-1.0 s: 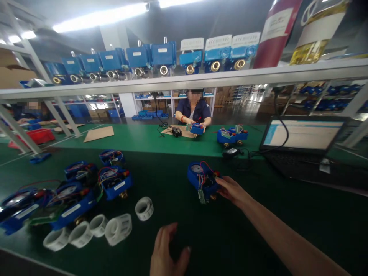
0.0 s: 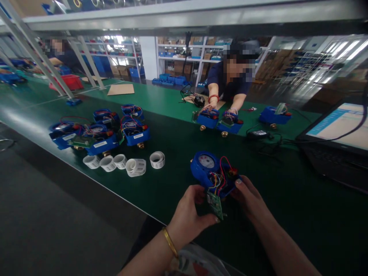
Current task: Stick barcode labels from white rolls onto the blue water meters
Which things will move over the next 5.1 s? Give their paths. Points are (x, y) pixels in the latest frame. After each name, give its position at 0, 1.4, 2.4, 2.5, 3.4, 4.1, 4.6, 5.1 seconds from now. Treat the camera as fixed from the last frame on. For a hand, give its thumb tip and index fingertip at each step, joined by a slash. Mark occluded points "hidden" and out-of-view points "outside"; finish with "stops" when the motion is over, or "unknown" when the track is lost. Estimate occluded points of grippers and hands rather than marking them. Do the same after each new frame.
blue water meter with circuit board: (214, 173) (211, 173) (210, 174) (208, 173) (207, 159) (202, 157) (205, 145) (205, 145)
white barcode label roll: (157, 159) (157, 159) (157, 159) (157, 159) (157, 159) (156, 158) (167, 158) (190, 157)
left hand: (217, 221)/(206, 192) (212, 214)/(200, 185) (211, 215)/(194, 183) (212, 213)/(191, 180) (164, 196)/(160, 185) (156, 164)/(159, 157) unknown
right hand: (234, 179)/(232, 178) (236, 180)/(232, 177) (230, 180)/(226, 180) (230, 178)/(225, 178) (232, 160)/(220, 165) (235, 158)/(218, 162) (254, 150)/(234, 153) (208, 169)/(210, 176)

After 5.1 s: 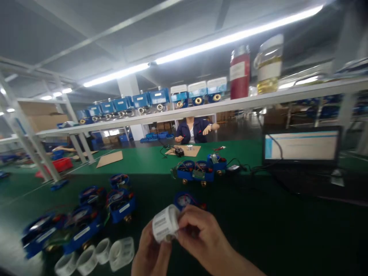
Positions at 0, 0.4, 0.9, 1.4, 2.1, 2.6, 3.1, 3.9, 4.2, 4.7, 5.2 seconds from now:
white barcode label roll: (166, 224) (166, 223) (167, 227) (168, 227) (168, 223) (168, 225) (168, 223) (167, 227) (168, 228) (170, 233) (165, 232)
right hand: (176, 233)/(179, 239) (183, 225)/(185, 231) (181, 230)/(183, 237) (182, 228)/(184, 235) (190, 218)/(191, 223) (184, 225)/(186, 231) (189, 219)/(191, 226) (188, 223)/(180, 216) (190, 221)/(183, 219) (190, 226)/(189, 224) (180, 231)/(183, 228)

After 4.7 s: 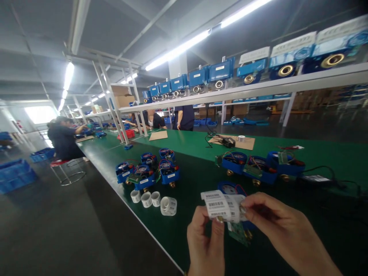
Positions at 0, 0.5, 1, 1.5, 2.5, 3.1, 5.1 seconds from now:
blue water meter with circuit board: (232, 192) (232, 192) (232, 192) (232, 192) (273, 207) (273, 206) hidden
white barcode label roll: (222, 206) (217, 204) (191, 209) (193, 225) stops
small white barcode label: hidden hidden (259, 202) (268, 225) (252, 210) (253, 209) hidden
left hand: (221, 217)/(224, 217) (217, 217)/(219, 208) (198, 217)/(201, 214) (222, 198)/(212, 191) (229, 191)/(237, 199) (229, 192)/(235, 198) unknown
right hand: (247, 211)/(243, 208) (234, 209)/(235, 209) (271, 207)/(265, 205) (281, 228)/(277, 227) (262, 209)/(260, 210) (263, 208)/(262, 209) unknown

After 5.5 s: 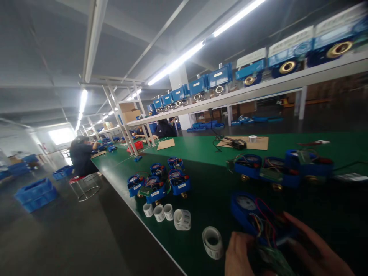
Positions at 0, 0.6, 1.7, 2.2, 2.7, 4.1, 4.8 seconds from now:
left hand: outside/(257, 244) (255, 244)/(254, 237) (238, 232)/(242, 241) (239, 228)/(240, 249) stops
right hand: (292, 236)/(287, 216) (292, 234)/(287, 212) (270, 257)/(270, 238) (269, 260)/(270, 239) unknown

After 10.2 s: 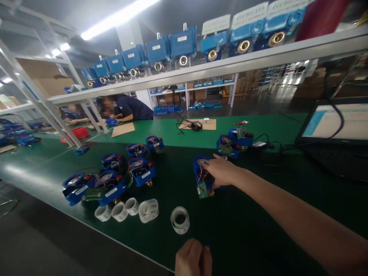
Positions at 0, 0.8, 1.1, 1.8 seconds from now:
blue water meter with circuit board: (205, 172) (212, 178) stops
left hand: (202, 246)/(206, 262) (223, 203)/(214, 199) (206, 194)/(221, 201) (205, 194)/(227, 201)
right hand: (213, 187)/(203, 169) (219, 195)/(209, 172) (234, 177)/(228, 169) (237, 177)/(238, 186)

